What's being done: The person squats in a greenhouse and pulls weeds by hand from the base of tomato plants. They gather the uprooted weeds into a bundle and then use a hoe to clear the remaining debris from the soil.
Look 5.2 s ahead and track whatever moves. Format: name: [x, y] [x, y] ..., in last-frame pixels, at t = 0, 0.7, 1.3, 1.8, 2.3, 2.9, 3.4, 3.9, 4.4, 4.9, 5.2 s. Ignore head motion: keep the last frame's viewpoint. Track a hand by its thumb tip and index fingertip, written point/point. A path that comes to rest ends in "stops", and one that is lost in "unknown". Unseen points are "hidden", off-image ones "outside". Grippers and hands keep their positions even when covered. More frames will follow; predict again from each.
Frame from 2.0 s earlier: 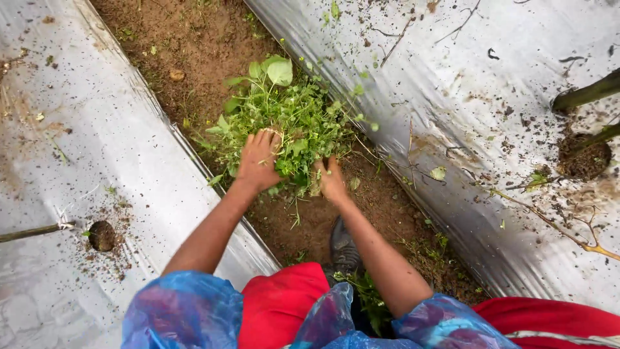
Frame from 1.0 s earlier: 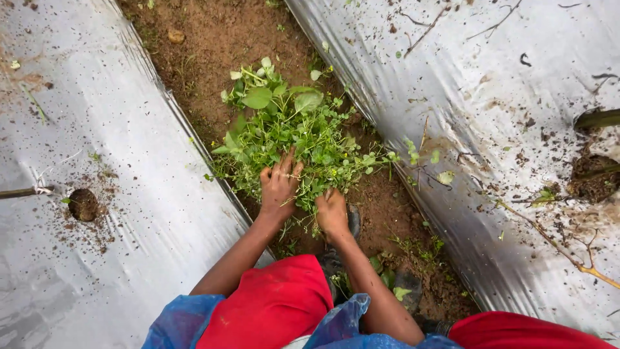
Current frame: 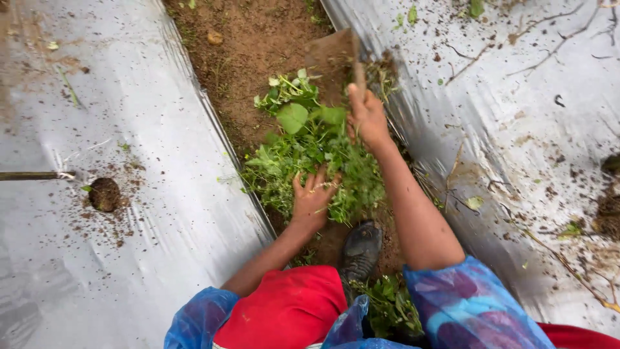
bundle of green weeds: [310, 155] [308, 170] [320, 169] [279, 25] hidden hidden hidden hidden hidden hidden hidden
small hand hoe with wooden handle: [355, 60] [347, 135] [350, 163] outside hidden hidden hidden hidden hidden hidden hidden
left hand: [323, 197]/[340, 176] [320, 193]/[338, 180] [326, 182]/[332, 175] [251, 55]/[290, 16] unknown
right hand: [354, 88]/[351, 104] [340, 140]/[342, 145] [351, 174]/[345, 176] outside/[327, 2] unknown

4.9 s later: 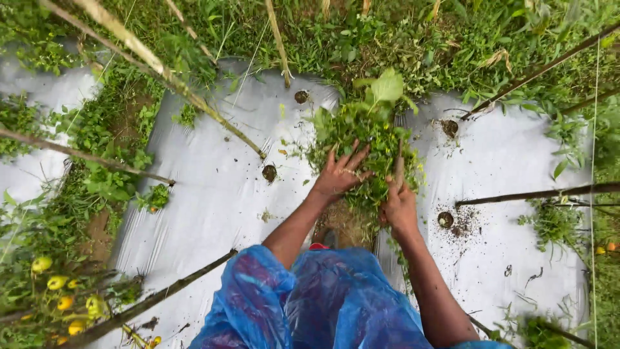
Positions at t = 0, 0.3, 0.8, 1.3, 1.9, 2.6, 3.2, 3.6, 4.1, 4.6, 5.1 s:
bundle of green weeds: [366, 143] [386, 5] hidden hidden hidden hidden hidden hidden hidden hidden hidden
small hand hoe with wooden handle: [399, 160] [437, 19] outside outside [261, 154] outside outside outside outside outside outside
left hand: [367, 166]/[374, 159] [359, 49]/[399, 39] [378, 14]/outside outside [241, 193]/[247, 193] outside outside outside outside outside outside
right hand: [390, 177]/[391, 174] [427, 38]/[423, 51] outside [384, 4]/[384, 21] [310, 151]/[314, 150] outside/[298, 344] outside outside outside outside outside

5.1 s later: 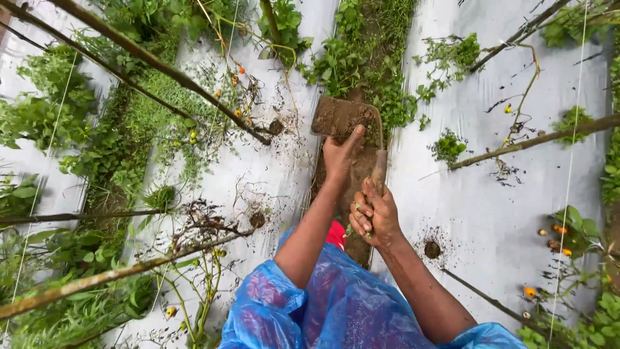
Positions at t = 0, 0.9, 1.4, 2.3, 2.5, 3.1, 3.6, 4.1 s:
small hand hoe with wooden handle: [368, 139] outside outside outside outside outside outside outside
left hand: [365, 132]/[351, 133] outside outside outside outside outside outside outside
right hand: [366, 180]/[367, 196] outside/[349, 3] outside outside outside outside outside outside

